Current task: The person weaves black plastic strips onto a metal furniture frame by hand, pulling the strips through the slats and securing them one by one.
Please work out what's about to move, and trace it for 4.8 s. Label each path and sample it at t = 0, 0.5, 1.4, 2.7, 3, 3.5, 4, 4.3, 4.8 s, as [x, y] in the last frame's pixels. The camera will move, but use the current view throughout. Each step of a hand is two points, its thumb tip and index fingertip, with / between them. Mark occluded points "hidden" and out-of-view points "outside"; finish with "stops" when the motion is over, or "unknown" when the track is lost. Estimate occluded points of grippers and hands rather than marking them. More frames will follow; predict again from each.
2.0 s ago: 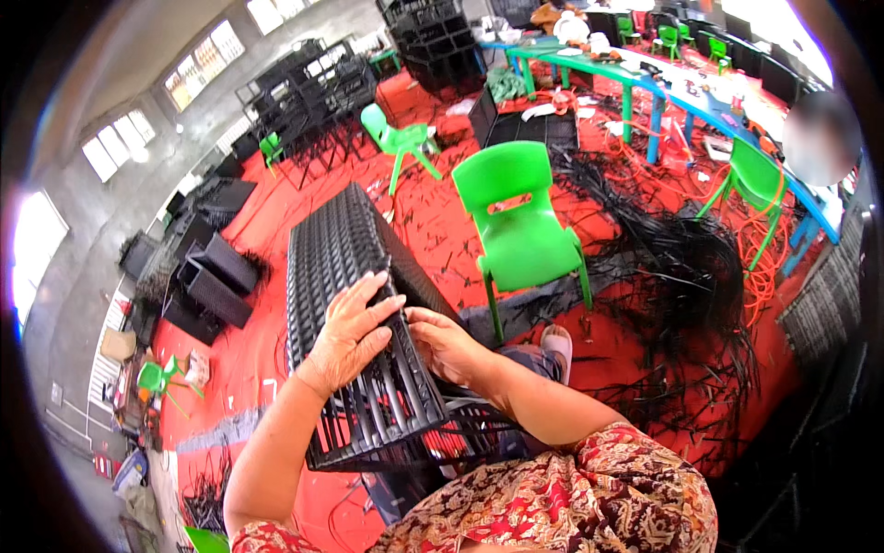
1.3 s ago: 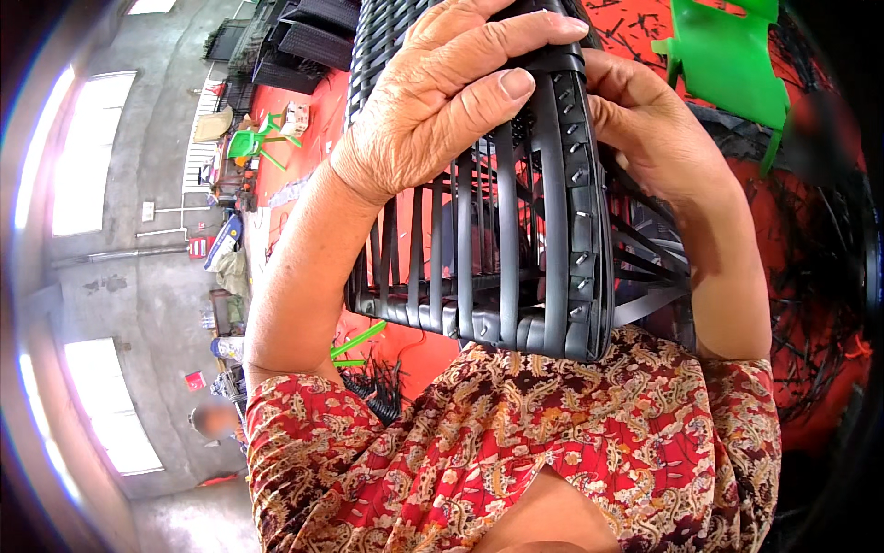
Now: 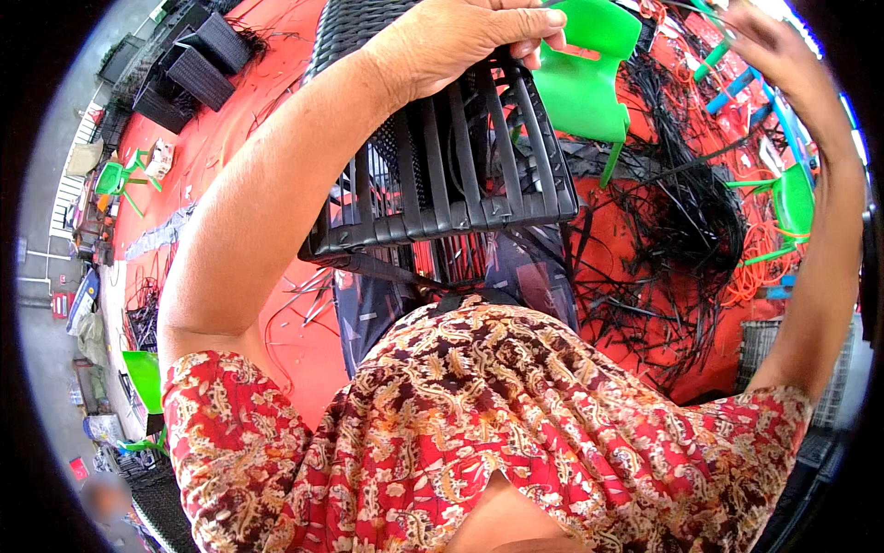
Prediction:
black woven furniture frame: [435, 104] [431, 97] [469, 80] [449, 79] [452, 88] [446, 83] [440, 95] [430, 74] [431, 88]
black plastic strip: [670, 7] [667, 141] [703, 34] [585, 73] [590, 90] [562, 97] [546, 99] [524, 74] [517, 86]
right hand: [735, 48]/[719, 29] [745, 304]/[740, 291] [701, 62]/[693, 50] [616, 73]/[634, 116] [626, 87]/[652, 125] [586, 90]/[616, 118] [570, 99]/[583, 128] [569, 57]/[559, 41] [535, 72]/[559, 98]

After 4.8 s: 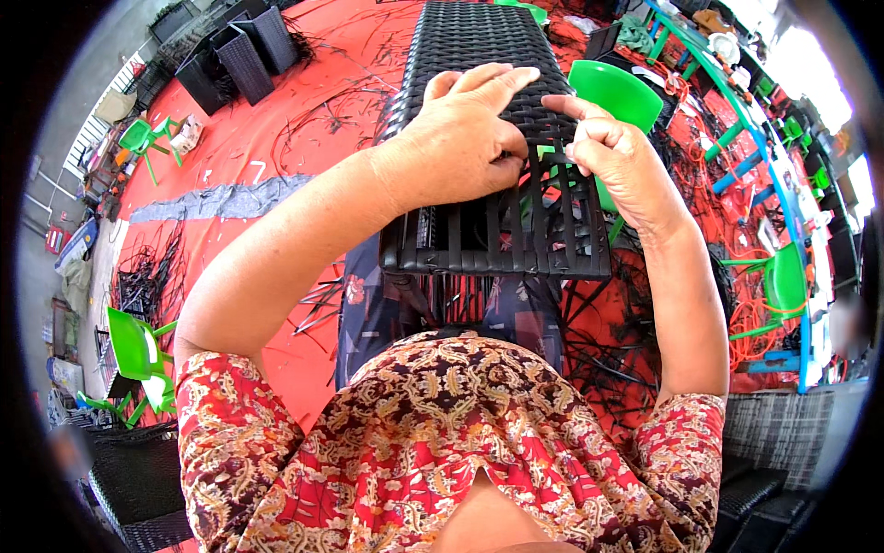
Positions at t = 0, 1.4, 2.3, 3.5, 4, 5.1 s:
black woven furniture frame: [490, 145] [480, 168] [453, 145] [412, 155] [420, 154] [425, 146]
black plastic strip: [552, 156] [514, 159] [471, 156] [389, 141] [433, 128] [452, 145]
left hand: [507, 163]/[513, 152] [494, 163]/[489, 157] [410, 153]/[412, 144] [355, 123]/[373, 119] [407, 181]/[414, 181] [442, 172]/[439, 147]
right hand: [570, 147]/[584, 171] [513, 157]/[531, 164] [481, 142]/[499, 163] [405, 129]/[409, 132] [439, 113]/[462, 138] [440, 121]/[469, 130]

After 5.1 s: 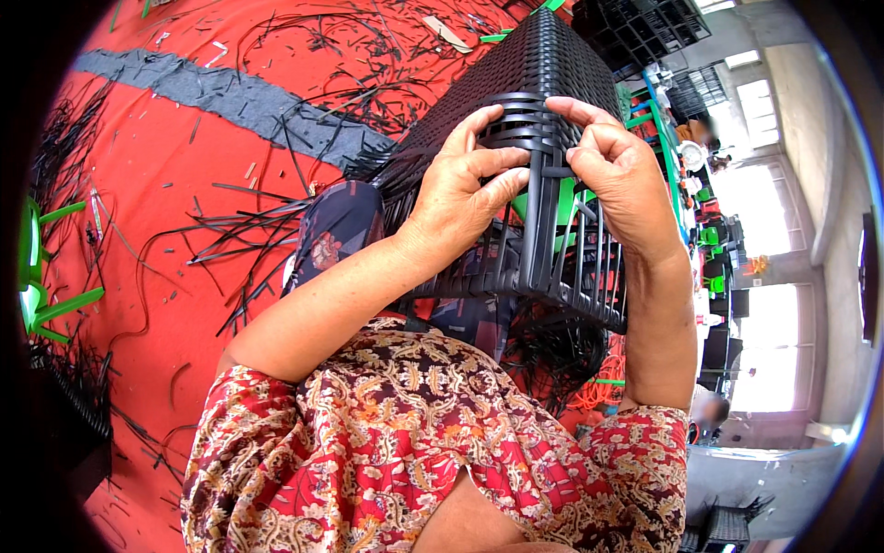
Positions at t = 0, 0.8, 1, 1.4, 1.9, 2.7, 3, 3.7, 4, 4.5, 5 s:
black woven furniture frame: [525, 152] [552, 171] [567, 181] [552, 172] [552, 172] [552, 172] [552, 172] [552, 172] [552, 172] [552, 172] [556, 166]
black plastic strip: [557, 171] [439, 176] [517, 177] [529, 178] [547, 189] [574, 201] [573, 194] [532, 170] [548, 185] [565, 194] [542, 170]
left hand: [521, 182]/[527, 157] [195, 259]/[184, 251] [301, 180]/[311, 161] [309, 128]/[304, 137] [354, 136]/[371, 118] [418, 101]/[418, 97] [397, 69]/[385, 66] [432, 121]/[423, 107] [465, 179]/[479, 162] [429, 126]/[434, 126] [358, 81]/[347, 77]
right hand: [572, 151]/[593, 178] [638, 277]/[646, 258] [625, 275]/[631, 252] [611, 258]/[612, 254] [613, 230]/[609, 225] [625, 242]/[608, 249] [640, 213]/[635, 219] [639, 218]/[633, 243] [644, 226]/[639, 248] [640, 224]/[634, 227] [612, 216]/[610, 214]

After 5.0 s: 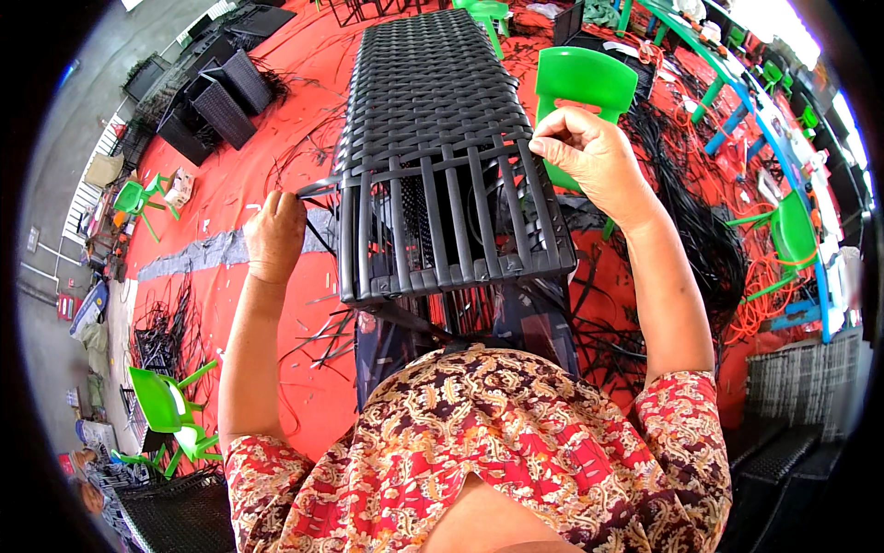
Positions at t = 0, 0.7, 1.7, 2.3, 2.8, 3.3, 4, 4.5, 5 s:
black woven furniture frame: [442, 152] [442, 154] [423, 161] [402, 221] [416, 208] [441, 152] stops
black plastic strip: hidden hidden hidden [496, 213] [509, 221] [584, 120] [644, 158] [556, 20] [256, 103]
left hand: [299, 203]/[289, 207] [301, 216]/[306, 198] [508, 117]/[514, 139] [486, 195]/[494, 195] [498, 189]/[502, 192] [546, 153]/[533, 145] [571, 121]/[538, 149] [490, 44]/[535, 48] [339, 16]/[389, 20]
right hand: [535, 145]/[540, 143] [528, 160]/[514, 131] [495, 138]/[488, 130] [483, 222]/[458, 215] [526, 222]/[524, 232] [616, 115]/[618, 109] [777, 272]/[770, 258] [630, 43]/outside [671, 118]/[650, 83]

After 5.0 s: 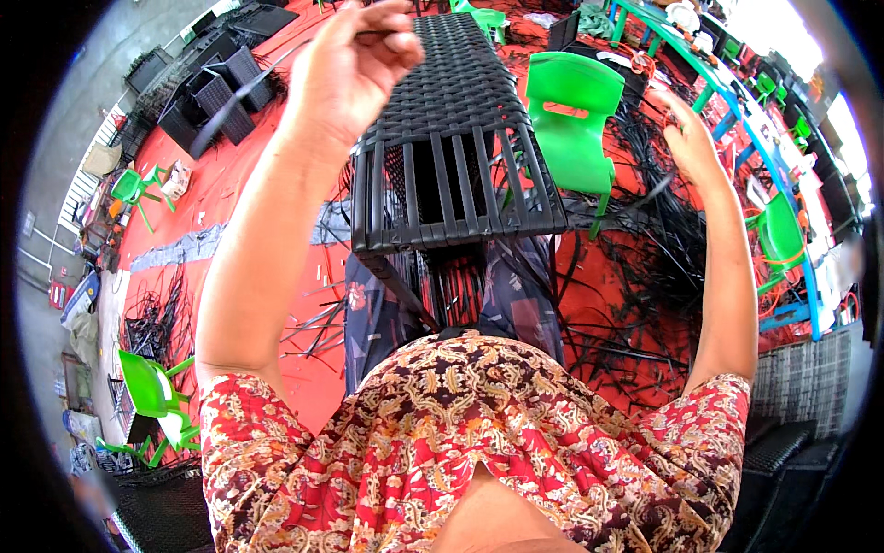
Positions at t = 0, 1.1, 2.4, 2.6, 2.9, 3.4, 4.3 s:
black plastic strip: [262, 76] [586, 95] [537, 144] [568, 142] [559, 148] [536, 156] [497, 131]
left hand: outside/[400, 0] [485, 141]/[483, 133] [514, 151]/[511, 137] [501, 154]/[495, 142] [488, 162]/[489, 146] [491, 168]/[492, 149] [488, 134]/[490, 138]
right hand: [669, 112]/[648, 78] [649, 152]/[642, 167] [566, 159]/[570, 145] [592, 138]/[592, 144] [588, 143]/[590, 151] [562, 144]/[568, 152] [521, 139]/[521, 124]

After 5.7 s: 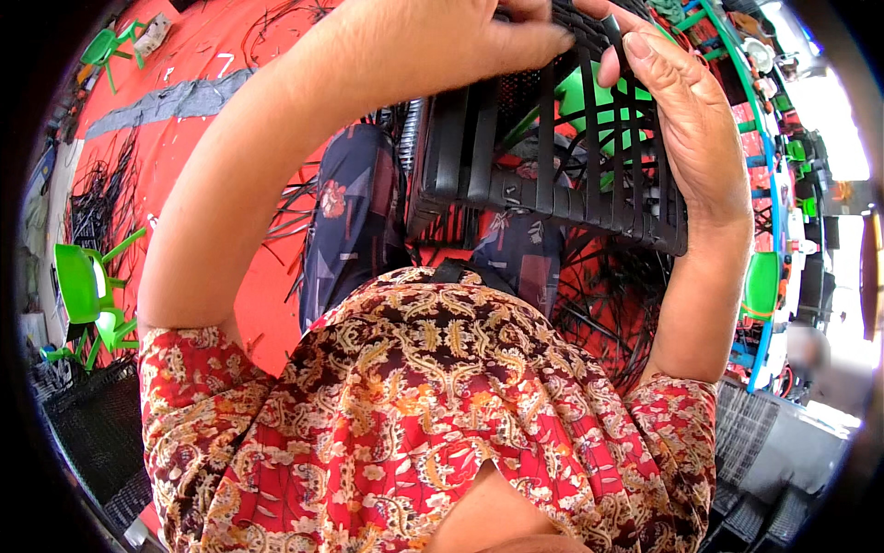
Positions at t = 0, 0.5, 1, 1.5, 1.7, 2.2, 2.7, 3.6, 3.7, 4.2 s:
black woven furniture frame: [539, 83] [548, 93] [496, 74] [505, 69] [505, 66] [510, 75] [496, 72] [590, 73] stops
black plastic strip: [610, 30] [579, 71] [515, 23] [565, 71] [562, 75] [574, 95] [518, 60] [566, 106] [573, 112] [523, 72]
left hand: [560, 47]/[530, 42] [552, 75]/[551, 68] [472, 11]/[485, 17] [483, 89]/[477, 64] [493, 89]/[481, 54] [513, 115]/[503, 65] [486, 82]/[479, 59] [441, 90]/[435, 105] [411, 77]/[409, 88] [212, 81]/[211, 89]
right hand: [632, 39]/[605, 85] [596, 74]/[609, 100] [544, 32]/[550, 58] [594, 52]/[619, 91] [591, 63]/[608, 97] [605, 86]/[600, 117] [539, 71]/[562, 63] [713, 181]/[718, 137] [712, 209]/[725, 157] [679, 136]/[685, 123]

